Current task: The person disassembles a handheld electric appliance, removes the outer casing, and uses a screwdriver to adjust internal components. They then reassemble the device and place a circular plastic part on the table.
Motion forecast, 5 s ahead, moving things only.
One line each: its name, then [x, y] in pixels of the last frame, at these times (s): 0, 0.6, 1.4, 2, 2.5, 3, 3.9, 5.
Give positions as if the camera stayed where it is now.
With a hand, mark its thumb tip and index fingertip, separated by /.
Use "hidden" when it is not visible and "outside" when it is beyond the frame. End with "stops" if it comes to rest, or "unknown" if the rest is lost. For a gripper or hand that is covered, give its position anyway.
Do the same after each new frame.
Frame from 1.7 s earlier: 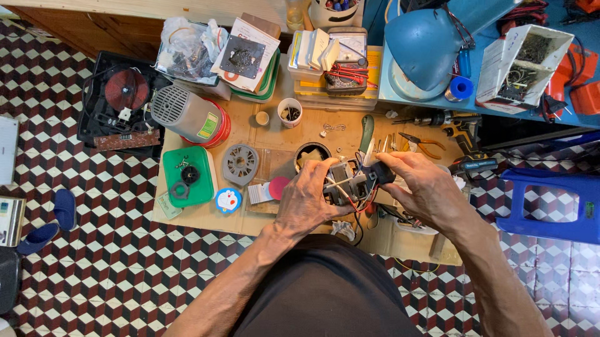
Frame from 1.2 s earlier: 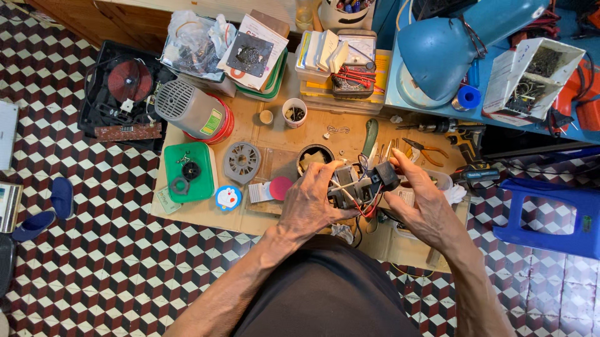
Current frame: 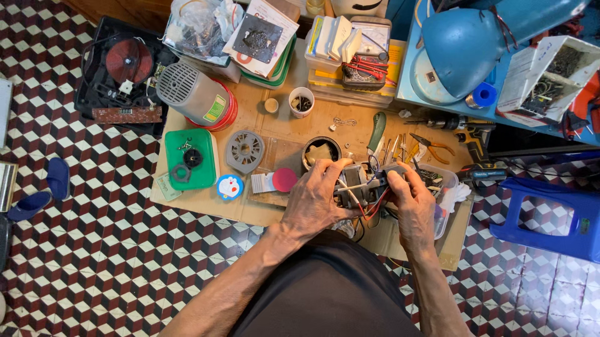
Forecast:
electric motor with shaft, wires and black capacitor: [357, 185] [334, 164] [340, 151] [335, 158] [342, 161] [348, 160] [340, 161] [334, 169]
round black plastic knob: [192, 157] [192, 157] [192, 157] [192, 157] [193, 153] [196, 173] [195, 180] [195, 180]
left hand: [367, 213]/[349, 160] [334, 190]/[321, 140] [331, 180]/[329, 125] [211, 155]/[198, 149] [206, 159]/[183, 147] [211, 180]/[190, 169] [198, 150]/[198, 146] [340, 178]/[340, 169]
right hand: [394, 175]/[392, 163] [362, 153]/[373, 142] [363, 152]/[372, 145] [362, 162]/[374, 150] [369, 166]/[380, 157] [375, 164]/[389, 153] [366, 161]/[378, 153] [360, 169]/[372, 160]

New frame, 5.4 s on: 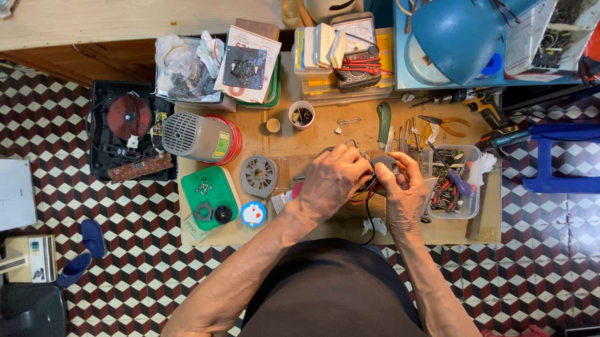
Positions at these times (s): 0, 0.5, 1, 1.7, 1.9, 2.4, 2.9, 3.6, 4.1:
electric motor with shaft, wires and black capacitor: [364, 174] [361, 176] [359, 175] [354, 172] [355, 169] [377, 143] [407, 136] [420, 137] [419, 135]
left hand: [370, 176]/[364, 170] [371, 176]/[364, 170] [367, 179]/[365, 164] [320, 191]/[342, 194] [334, 180]/[361, 180] [364, 152]/[375, 148] [415, 145]/[407, 141] [432, 143]/[429, 141] [432, 145]/[427, 138]
right hand: [382, 168]/[391, 154] [382, 172]/[390, 157] [388, 168]/[390, 155] [395, 168]/[397, 154] [398, 166]/[401, 154] [436, 147]/[432, 135] [462, 133]/[451, 126] [464, 155]/[470, 133] [466, 149]/[466, 130]

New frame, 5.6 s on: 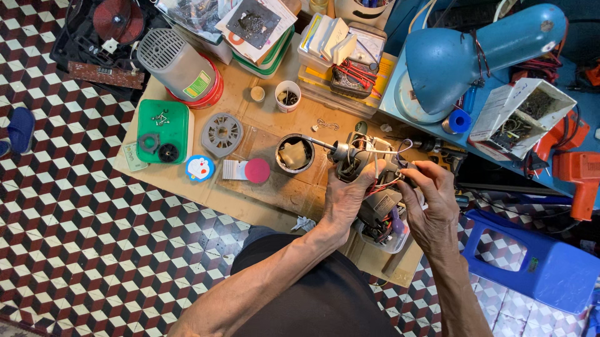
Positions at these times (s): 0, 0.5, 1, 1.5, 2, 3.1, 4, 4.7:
electric motor with shaft, wires and black capacitor: [367, 156] [367, 156] [367, 155] [367, 156] [362, 163] [360, 169] [362, 162] [359, 160]
purple-handled screwdriver: [395, 215] [395, 215] [395, 215] [395, 215] [395, 215] [432, 241] [544, 218] [480, 196]
left hand: [379, 170]/[375, 167] [379, 169]/[376, 167] [379, 170]/[375, 165] [380, 168]/[376, 166] [370, 174]/[370, 172] stops
right hand: [398, 187]/[406, 171] [397, 187]/[405, 168] [396, 187]/[407, 170] [396, 186]/[411, 165] [445, 192]/[459, 175] [442, 221]/[447, 204] [498, 192]/[486, 192] [420, 179]/[423, 176]

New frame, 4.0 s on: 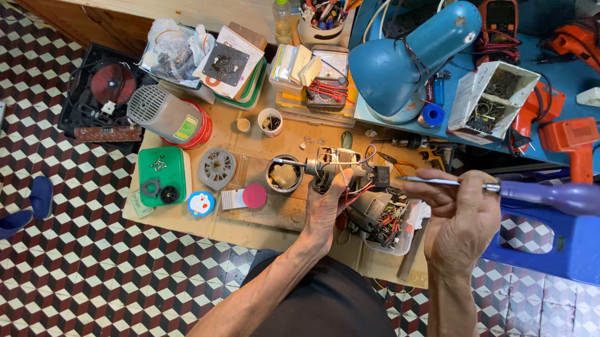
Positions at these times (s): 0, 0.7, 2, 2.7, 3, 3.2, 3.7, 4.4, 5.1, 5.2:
purple-handled screwdriver: [516, 190] [457, 181] [443, 175] [442, 176] [443, 175] [443, 174] [444, 172] [446, 160] [438, 156] [438, 156]
right hand: [468, 173]/[459, 175] [398, 174]/[400, 171] [387, 172]/[391, 168] [386, 171]/[390, 169] [388, 171]/[390, 170] [388, 171]/[391, 171] [387, 169]/[390, 169] [388, 165]/[392, 168] [382, 164]/[389, 167] [382, 164]/[389, 167]

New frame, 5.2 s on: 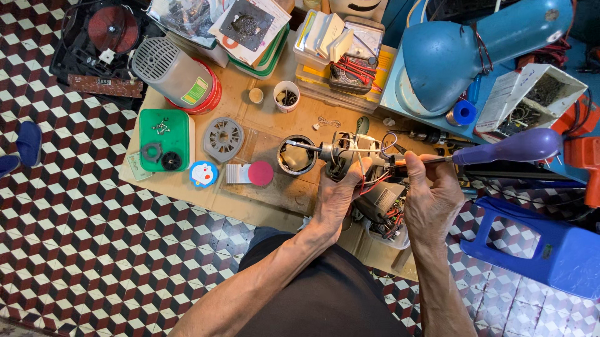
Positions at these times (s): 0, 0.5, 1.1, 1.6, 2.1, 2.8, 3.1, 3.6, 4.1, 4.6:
purple-handled screwdriver: [472, 155] [478, 154] [473, 162] [465, 167] [469, 168] [463, 168] [452, 171] [458, 171] [466, 151] [459, 150]
right hand: [411, 158]/[416, 161] [415, 157]/[419, 161] [412, 160]/[416, 162] [407, 165]/[409, 166] [409, 163]/[411, 164] [405, 163]/[407, 163] [398, 164]/[404, 161] [402, 164]/[406, 163] [409, 155]/[416, 158] [404, 156]/[411, 159]

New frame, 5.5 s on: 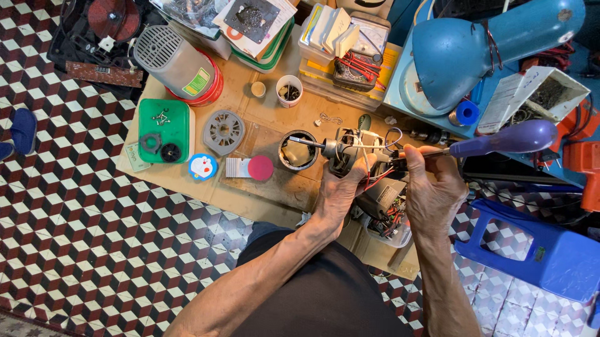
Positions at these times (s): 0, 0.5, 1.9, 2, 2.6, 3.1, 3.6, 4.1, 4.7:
electric motor with shaft, wires and black capacitor: [357, 151] [355, 149] [353, 149] [354, 149] [372, 161] [373, 170] [382, 174] [369, 164] [360, 168]
purple-handled screwdriver: [470, 148] [459, 170] [443, 135] [437, 135] [468, 158] [465, 182] [488, 194] [526, 207] [413, 173]
left hand: [368, 163]/[364, 160] [362, 162]/[360, 157] [363, 160]/[362, 157] [363, 160]/[362, 157] [384, 173]/[377, 182] [382, 181]/[381, 184] [392, 189]/[386, 192] [373, 178]/[378, 178] [361, 175]/[368, 179]
right hand: [410, 150]/[417, 152] [399, 154]/[408, 153] [392, 150]/[397, 150] [389, 148]/[396, 149] [448, 160]/[456, 145] [474, 209]/[472, 172] [478, 213]/[490, 172] [560, 214]/[564, 194] [403, 190]/[403, 173]

